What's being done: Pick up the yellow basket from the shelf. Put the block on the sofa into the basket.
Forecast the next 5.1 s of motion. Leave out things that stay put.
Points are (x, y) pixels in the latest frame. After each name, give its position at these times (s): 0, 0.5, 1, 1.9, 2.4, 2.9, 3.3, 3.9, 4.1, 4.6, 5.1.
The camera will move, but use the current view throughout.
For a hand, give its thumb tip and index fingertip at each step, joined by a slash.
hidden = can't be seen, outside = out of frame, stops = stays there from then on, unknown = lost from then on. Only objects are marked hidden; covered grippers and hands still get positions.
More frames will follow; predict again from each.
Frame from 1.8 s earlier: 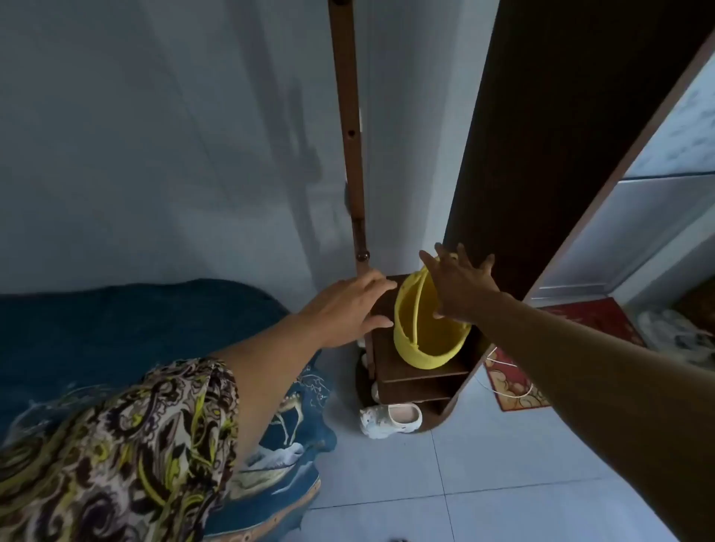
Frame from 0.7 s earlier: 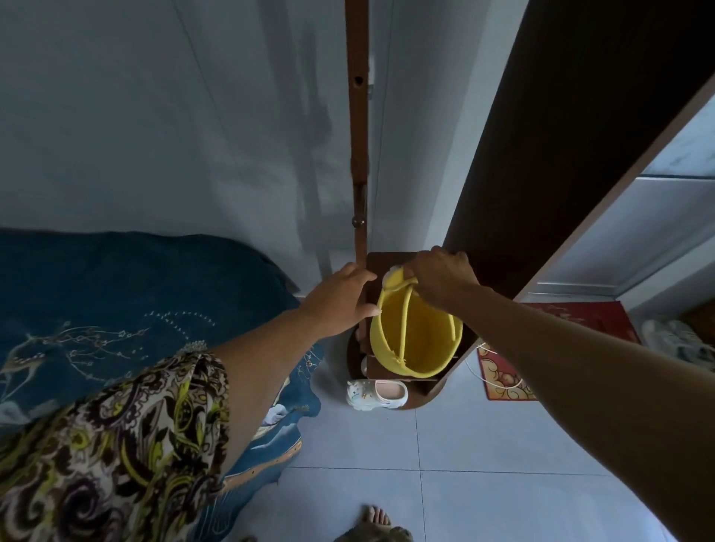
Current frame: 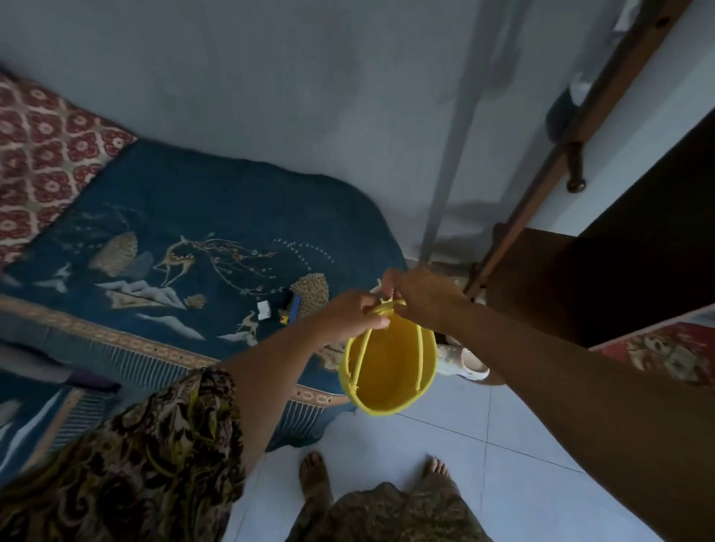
yellow basket: (388, 363) (211, 338) (154, 289) (193, 280) (197, 278) (198, 280) (197, 281) (196, 281) (197, 282) (183, 283) (183, 288)
black block: (283, 300) (283, 300) (283, 300) (283, 300) (283, 300) (283, 300) (283, 300) (273, 302) (269, 302) (260, 304) (247, 318)
left hand: (390, 323)/(386, 323) (239, 289)/(221, 298) (172, 241)/(146, 262) (245, 261)/(243, 271) (253, 260)/(247, 271) (253, 263)/(248, 273) (252, 264)/(246, 274) (250, 265)/(247, 276) (250, 265)/(248, 277) (225, 268)/(229, 279) (209, 278)/(214, 288)
right hand: (395, 302)/(387, 294) (279, 313)/(274, 297) (258, 303)/(257, 289) (270, 322)/(287, 297) (287, 309)/(290, 301) (283, 311)/(291, 304) (290, 311)/(290, 303) (278, 297)/(293, 300) (282, 299)/(293, 299) (258, 310)/(265, 302) (257, 317)/(259, 303)

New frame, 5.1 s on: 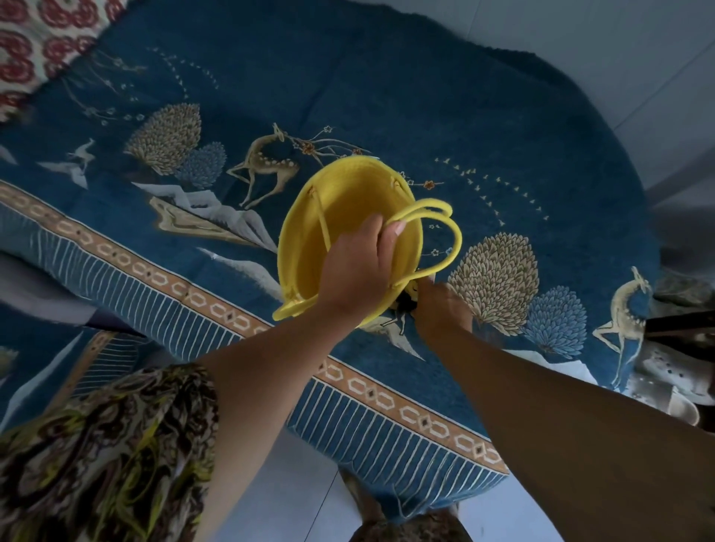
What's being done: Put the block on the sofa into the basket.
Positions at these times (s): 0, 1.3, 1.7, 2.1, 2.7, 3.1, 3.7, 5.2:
yellow basket: (349, 238) (356, 242) (355, 240) (353, 242) (369, 231) (343, 239) outside hidden
black block: (407, 302) (368, 282) stops
cream white block: (425, 294) (425, 294) (426, 278) (417, 278) (466, 216) (423, 217) outside outside
left hand: (393, 221)/(388, 244) (291, 167)/(290, 189) (349, 196)/(346, 216) (349, 206)/(347, 224) (320, 181)/(321, 210) (299, 212)/(297, 256) outside unknown
right hand: (423, 302)/(422, 276) (406, 192)/(390, 191) (413, 299)/(427, 254) (414, 276)/(415, 269) (440, 206)/(451, 202) (388, 218)/(404, 219) (181, 321)/(189, 344) outside

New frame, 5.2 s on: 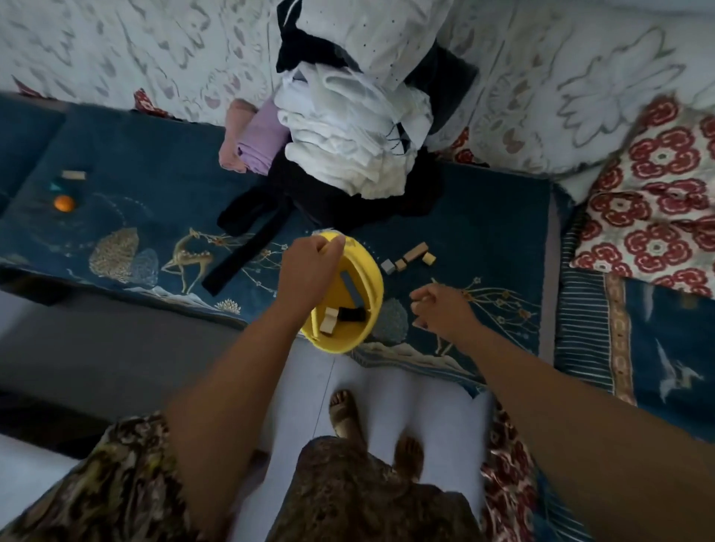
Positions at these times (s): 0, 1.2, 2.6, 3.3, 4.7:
yellow basket: (342, 295) (325, 248) (325, 246) (325, 241) (330, 247)
small grey block: (388, 266) (388, 274) (350, 238) hidden hidden
long wooden block: (416, 251) (416, 251) (416, 251) (416, 251) (399, 258)
left hand: (340, 236)/(329, 263) (355, 210)/(355, 229) (291, 207)/(299, 229) (357, 203)/(357, 225) (365, 214)/(365, 234)
right hand: (413, 304)/(409, 299) (380, 267)/(385, 259) (340, 228)/(344, 220) (417, 261)/(417, 240) (395, 262)/(399, 251)

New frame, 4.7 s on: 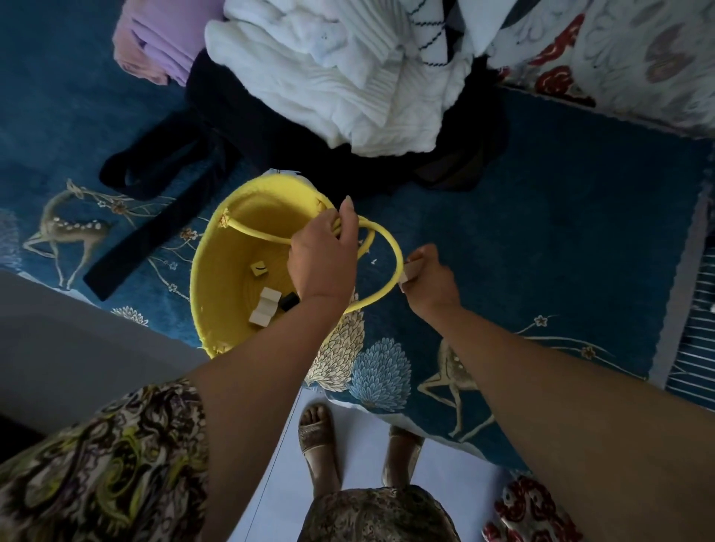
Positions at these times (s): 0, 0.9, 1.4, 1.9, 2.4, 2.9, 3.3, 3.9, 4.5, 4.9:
yellow basket: (266, 268) (221, 294) (45, 347) hidden outside outside outside outside outside outside
long wooden block: (411, 270) (296, 249) outside stops
left hand: (347, 200)/(345, 244) (98, 226)/(115, 294) outside unknown
right hand: (403, 278)/(412, 259) (283, 262)/(289, 237) (162, 300)/(164, 296) outside outside outside outside outside outside outside

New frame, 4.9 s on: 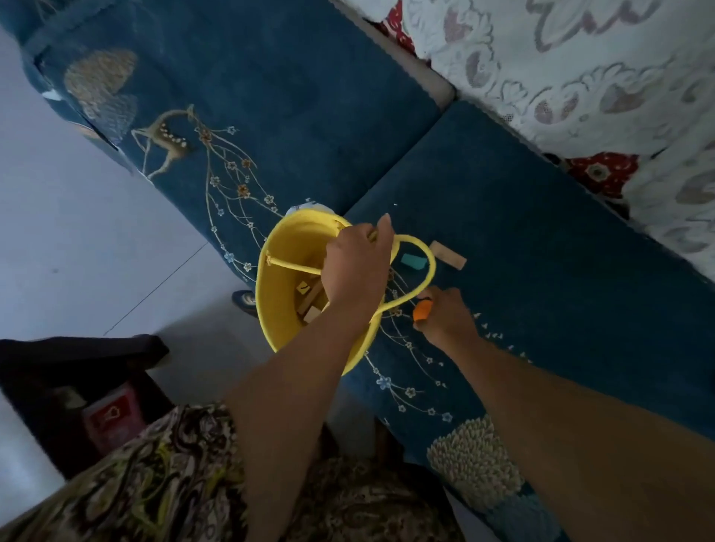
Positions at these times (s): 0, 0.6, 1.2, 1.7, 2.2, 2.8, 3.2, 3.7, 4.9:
yellow basket: (316, 291) (323, 289) (325, 288) (325, 288) (328, 285) (318, 291) (307, 299) (265, 314) outside
orange ball: (422, 310) hidden hidden hidden hidden (437, 279) (401, 280) (321, 271) outside
teal triangular block: (413, 262) (413, 262) (414, 267) (414, 272) hidden hidden hidden (229, 293) (229, 293)
flat wooden block: (448, 255) (448, 255) (448, 255) (448, 255) (427, 270) (420, 272) (373, 249) hidden outside
left hand: (383, 213)/(381, 254) (379, 216)/(381, 251) (381, 214)/(383, 249) (380, 217)/(383, 250) (383, 214)/(386, 248) (367, 218)/(365, 260) (274, 221)/(274, 276) (215, 241)/(210, 298) outside
right hand: (416, 322)/(419, 297) (418, 274)/(428, 264) (401, 286)/(406, 267) (416, 273)/(417, 264) (437, 272)/(440, 265) (416, 281)/(430, 275) (367, 273)/(378, 260) (306, 291)/(307, 250) outside

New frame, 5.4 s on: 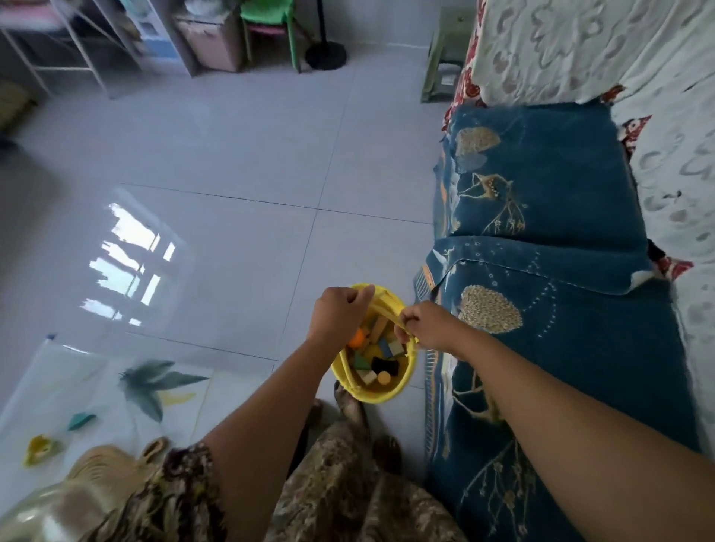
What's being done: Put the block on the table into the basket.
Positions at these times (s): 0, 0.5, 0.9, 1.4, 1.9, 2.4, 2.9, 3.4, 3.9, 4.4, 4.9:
yellow basket: (374, 345) (291, 244) (225, 189) (118, 207) (2, 259) outside outside (11, 382) (51, 394) (66, 396) (68, 395)
left hand: (370, 285)/(356, 313) (276, 193)/(271, 216) (196, 156)/(200, 175) (73, 188)/(88, 201) outside outside outside outside outside outside/(13, 450) outside/(13, 453)
right hand: (408, 322)/(399, 337) (323, 220)/(313, 232) (246, 166)/(242, 176) (131, 185)/(131, 192) (12, 240)/(11, 241) outside outside outside (43, 411)/(50, 430) (57, 422)/(62, 426) (45, 444)/(25, 458)

